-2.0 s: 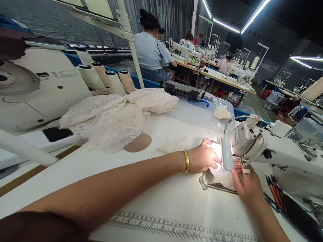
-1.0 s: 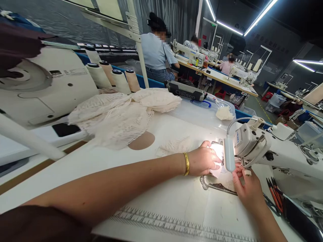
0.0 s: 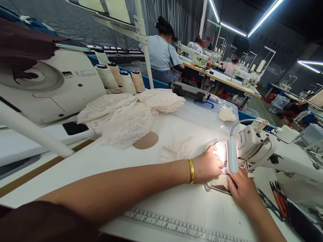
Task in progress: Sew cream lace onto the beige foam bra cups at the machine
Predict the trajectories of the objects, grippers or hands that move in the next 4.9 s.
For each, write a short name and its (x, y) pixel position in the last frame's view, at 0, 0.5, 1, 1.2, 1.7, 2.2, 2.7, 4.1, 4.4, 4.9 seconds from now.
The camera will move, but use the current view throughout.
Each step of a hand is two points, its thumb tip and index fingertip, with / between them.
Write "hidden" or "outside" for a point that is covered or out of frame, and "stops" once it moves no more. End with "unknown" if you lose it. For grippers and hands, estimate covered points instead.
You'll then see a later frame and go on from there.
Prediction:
beige foam bra cup with lace sewn on: (221, 156) (221, 149) stops
cream lace piece: (177, 150) (177, 150) (171, 148) (180, 162) (189, 213) (188, 193) (190, 202) (186, 216) (185, 228) outside
beige foam bra cup: (146, 141) (146, 141) (146, 141) (146, 141) (146, 141) (146, 141) (144, 139) (184, 174) (195, 185) (182, 222)
left hand: (217, 172)/(214, 176) (203, 176)/(205, 172) (166, 149)/(167, 147) (173, 168)/(175, 169) (196, 210)/(193, 194) (194, 176)/(188, 172) (147, 148)/(158, 145) (177, 180)/(173, 175) (187, 188)/(178, 187) (194, 233)/(206, 206)
right hand: (230, 177)/(225, 175) (231, 179)/(227, 174) (227, 184)/(224, 182) (220, 190)/(214, 188) (205, 183)/(203, 182) (211, 183)/(208, 193) (215, 184)/(213, 183) (220, 177)/(211, 179) (209, 187)/(211, 184) (211, 204)/(208, 202)

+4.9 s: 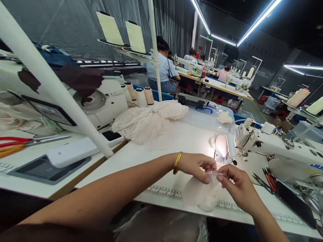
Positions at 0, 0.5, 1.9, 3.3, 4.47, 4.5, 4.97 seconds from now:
cream lace piece: (211, 197) (211, 159) (208, 151) (211, 145) (200, 171) (199, 170) (197, 166)
beige foam bra cup: (200, 188) (213, 160) (222, 160) (222, 159) (210, 173) (210, 173) (213, 175)
left hand: (209, 189)/(214, 178) (202, 162)/(201, 164) (217, 169)/(215, 170) (221, 160)/(220, 161) (202, 154)/(206, 161) (202, 154)/(207, 161) (210, 163)/(211, 162)
right hand: (218, 176)/(215, 177) (221, 167)/(213, 168) (229, 172)/(221, 172) (231, 166)/(226, 167) (223, 185)/(231, 173) (224, 184)/(232, 172) (224, 179)/(231, 167)

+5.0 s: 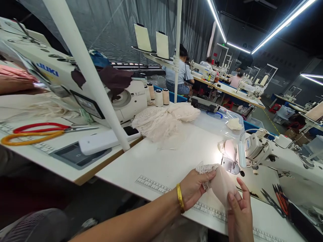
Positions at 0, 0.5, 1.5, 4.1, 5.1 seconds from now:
cream lace piece: (205, 171) (213, 169) (224, 190) (231, 177) (230, 177)
beige foam bra cup: (223, 186) (222, 185) (230, 178) (232, 172) (232, 173)
left hand: (219, 171)/(219, 169) (228, 173)/(229, 175) unknown
right hand: (232, 191)/(238, 178) (228, 200)/(240, 180) (241, 177)/(233, 175) (242, 179)/(237, 168) (243, 179)/(234, 170)

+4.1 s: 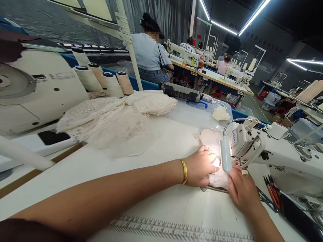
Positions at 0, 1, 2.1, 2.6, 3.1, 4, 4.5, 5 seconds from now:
cream lace piece: (219, 179) (218, 178) (220, 177) (217, 175) (216, 161) (197, 151) (193, 156) (202, 165)
beige foam bra cup: (219, 172) (219, 172) (221, 172) (219, 169) (217, 157) (215, 158) (217, 157) (212, 160)
left hand: (210, 180)/(216, 174) (211, 169)/(211, 174) (212, 170)/(211, 173) unknown
right hand: (231, 180)/(224, 168) (233, 177)/(222, 168) (235, 171)/(229, 166) (230, 182)/(221, 182) (230, 179)/(220, 178) (229, 177)/(221, 174) (229, 177)/(221, 173) (216, 179)/(207, 170)

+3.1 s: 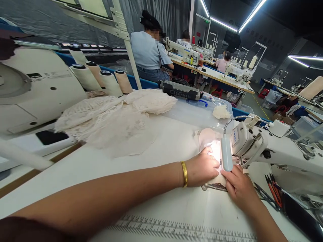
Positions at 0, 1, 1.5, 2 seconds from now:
cream lace piece: (216, 160) (198, 150) (193, 155) (202, 164)
right hand: (230, 178)/(221, 176) (230, 176)/(222, 173) (230, 176)/(221, 172) (216, 178)/(207, 169)

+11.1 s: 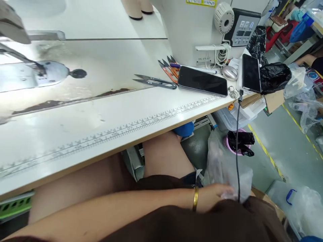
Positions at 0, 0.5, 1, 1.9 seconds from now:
clear plastic bag: (226, 171) (218, 177) (208, 183) (214, 160)

